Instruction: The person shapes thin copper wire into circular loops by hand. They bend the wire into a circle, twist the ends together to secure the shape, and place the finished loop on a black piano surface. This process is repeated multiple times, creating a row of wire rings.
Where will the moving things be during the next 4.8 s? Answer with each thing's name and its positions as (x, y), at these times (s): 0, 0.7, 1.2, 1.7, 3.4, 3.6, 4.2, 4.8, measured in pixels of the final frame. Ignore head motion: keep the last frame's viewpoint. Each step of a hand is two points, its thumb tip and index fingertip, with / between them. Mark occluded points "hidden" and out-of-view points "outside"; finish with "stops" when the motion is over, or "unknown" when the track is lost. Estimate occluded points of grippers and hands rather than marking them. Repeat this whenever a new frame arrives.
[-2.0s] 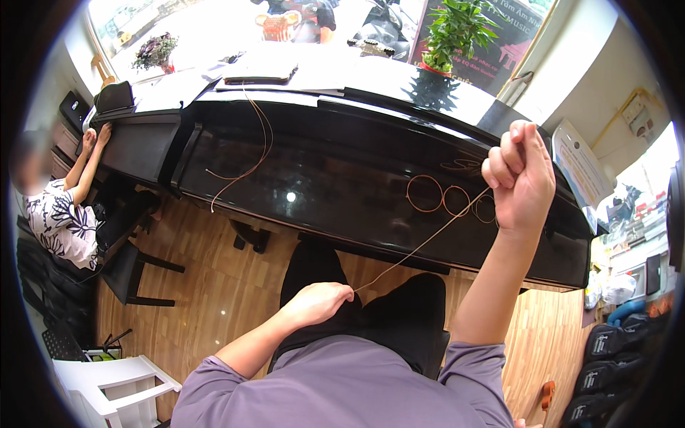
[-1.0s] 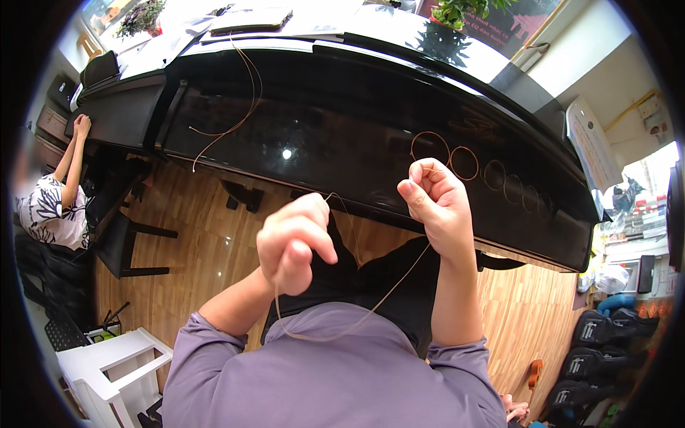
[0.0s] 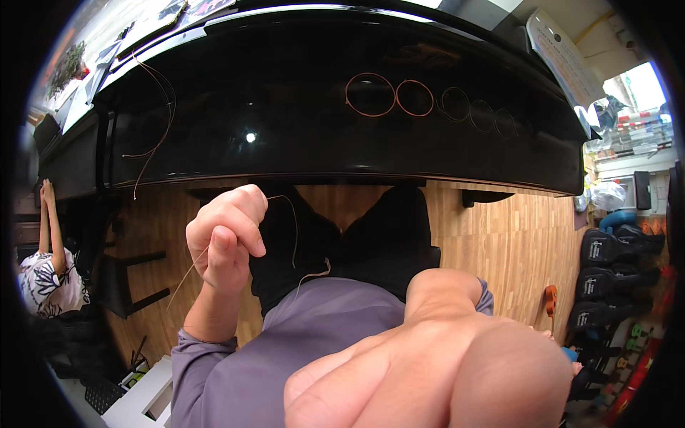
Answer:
thin copper wire: (184, 280) (186, 287) (187, 285) (193, 297) hidden (196, 309) (200, 307) (202, 308)
left hand: (219, 232)/(258, 248) (231, 239)/(266, 252) (237, 237)/(271, 254) (257, 235)/(282, 252) unknown
right hand: outside outside outside (562, 421)/outside outside outside outside outside

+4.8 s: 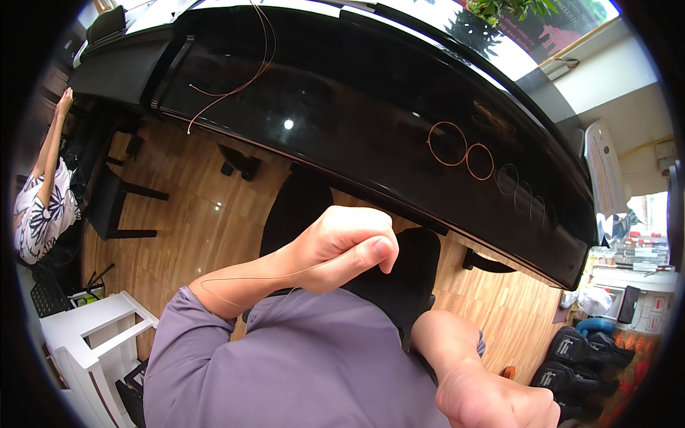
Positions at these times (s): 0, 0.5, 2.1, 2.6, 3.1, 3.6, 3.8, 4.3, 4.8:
thin copper wire: (242, 279) (245, 281) (251, 276) (253, 277) (401, 211) (451, 120) (467, 112) (369, 85) (434, 145)
left hand: (390, 245)/(382, 268) (392, 249)/(384, 271) (396, 250)/(386, 269) (396, 250)/(386, 269) (392, 166)/(383, 164) (361, 146)/(367, 147) (340, 144)/(349, 150) (378, 170)/(401, 147) (383, 247)/(427, 226)
right hand: outside outside outside outside (365, 253)/(406, 249) (508, 167)/(488, 157) (549, 178)/(529, 158) (387, 247)/(365, 245) (384, 257)/(392, 256)

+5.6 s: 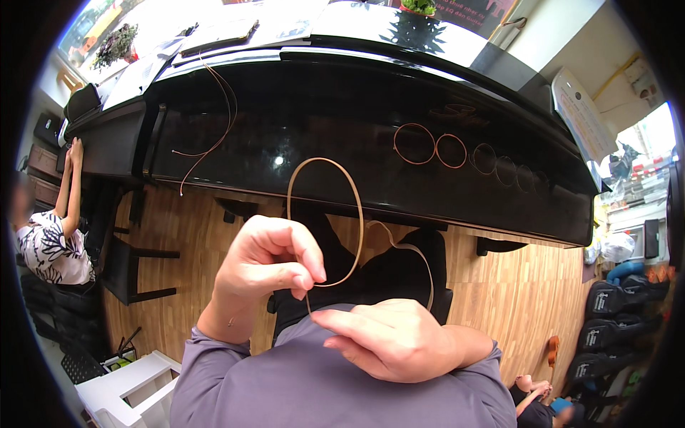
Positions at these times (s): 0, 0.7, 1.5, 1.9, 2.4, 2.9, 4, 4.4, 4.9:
thin copper wire: (358, 203) (392, 157) (339, 131) (364, 132) (374, 116) (379, 120) (377, 156) (377, 155) (385, 167)
left hand: (312, 278)/(314, 269) (360, 229)/(362, 229) (381, 225)/(376, 234) (358, 205)/(379, 208) (381, 221)/(382, 186) (343, 200)/(370, 197) (361, 214)/(330, 207) (362, 218)/(327, 205) (334, 213)/(290, 200)
right hand: (336, 341)/(325, 314) (406, 209)/(402, 194) (385, 169)/(374, 164) (417, 149)/(411, 183) (438, 143)/(423, 175) (444, 141)/(427, 166) (436, 138)/(414, 145) (427, 146)/(413, 139) (389, 256)/(423, 193)

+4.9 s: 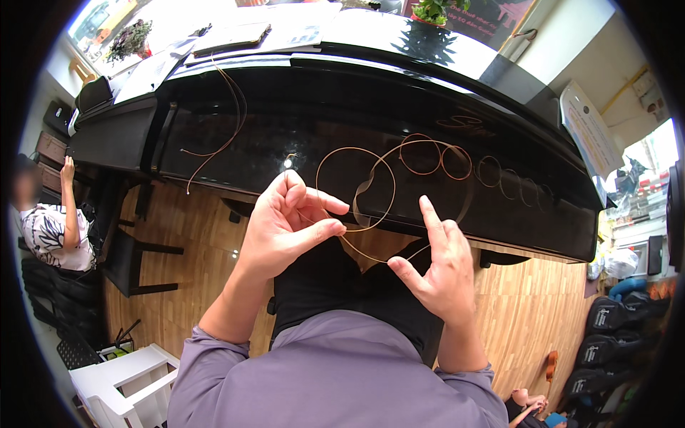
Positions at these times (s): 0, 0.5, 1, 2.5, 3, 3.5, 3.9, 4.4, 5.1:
thin copper wire: (390, 177) (372, 228) (366, 193) (359, 210) (359, 207) (402, 182) (382, 209) (391, 181) (377, 199)
left hand: (336, 219)/(295, 204) (329, 262)/(281, 228) (342, 230)/(298, 217) (333, 160)/(352, 171) (319, 128)/(328, 133) (360, 191)/(377, 180) (363, 188)/(356, 188) (344, 184)/(359, 175) (339, 183)/(337, 217)
right hand: (389, 264)/(426, 204) (356, 318)/(386, 276) (360, 241)/(357, 240) (363, 241)/(364, 243) (365, 243)/(367, 246) (377, 228)/(379, 235) (355, 256)/(364, 258) (385, 223)/(384, 228) (411, 183)/(415, 162)

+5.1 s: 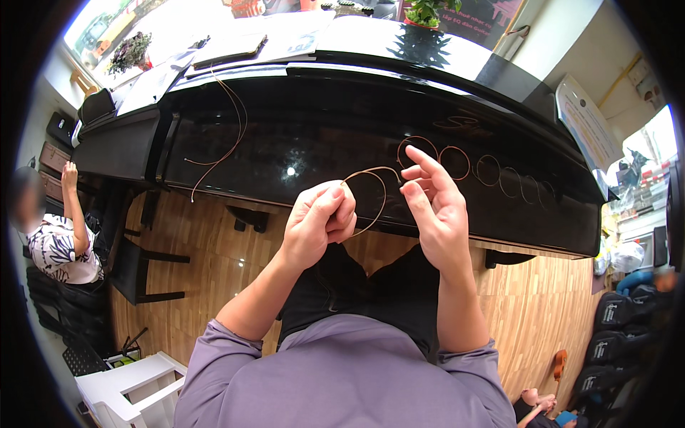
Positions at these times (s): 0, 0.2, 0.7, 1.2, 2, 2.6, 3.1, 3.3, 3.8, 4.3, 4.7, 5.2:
thin copper wire: (372, 201) (373, 218) (366, 227) (371, 224) (372, 223) (384, 202) (381, 210) (385, 208) (382, 219) (384, 219) (388, 223) (382, 212)
left hand: (335, 187)/(335, 221) (336, 187)/(332, 220) (353, 200)/(350, 232) (348, 192)/(339, 222) (357, 190)/(366, 198) (350, 196)/(360, 189) (342, 199)/(357, 200) (344, 205)/(357, 205) (389, 183)/(397, 185) (385, 182)/(392, 197) (387, 191)/(393, 203) (378, 183)/(381, 186)
right hand: (405, 184)/(409, 164) (402, 185)/(393, 180) (377, 220)/(375, 215) (390, 200)/(387, 196) (417, 192)/(408, 193) (438, 181)/(430, 181) (436, 182)/(428, 181) (438, 180)/(431, 178) (412, 186)/(405, 184) (397, 213)/(394, 210) (405, 201)/(408, 193) (395, 206)/(398, 201)

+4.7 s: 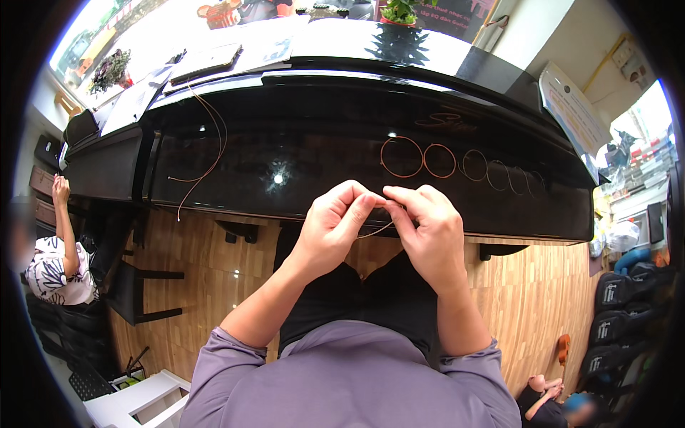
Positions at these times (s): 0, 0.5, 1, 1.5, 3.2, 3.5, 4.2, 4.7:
thin copper wire: (375, 229) (367, 218) (377, 204) (364, 220) (356, 191) (370, 216) (353, 188) (329, 206)
left hand: (371, 197)/(378, 208) (361, 190)/(365, 192) (360, 208)/(369, 215) (359, 193)/(360, 198) (307, 156)/(317, 174) (336, 181)/(338, 208) (327, 218)/(338, 218) (315, 205)/(331, 213)
right hand: (391, 205)/(393, 196) (380, 211)/(383, 206) (390, 191)/(399, 187) (377, 207)/(377, 193) (342, 247)/(344, 241) (357, 262)/(362, 254) (353, 235)/(351, 240) (349, 271)/(353, 255)

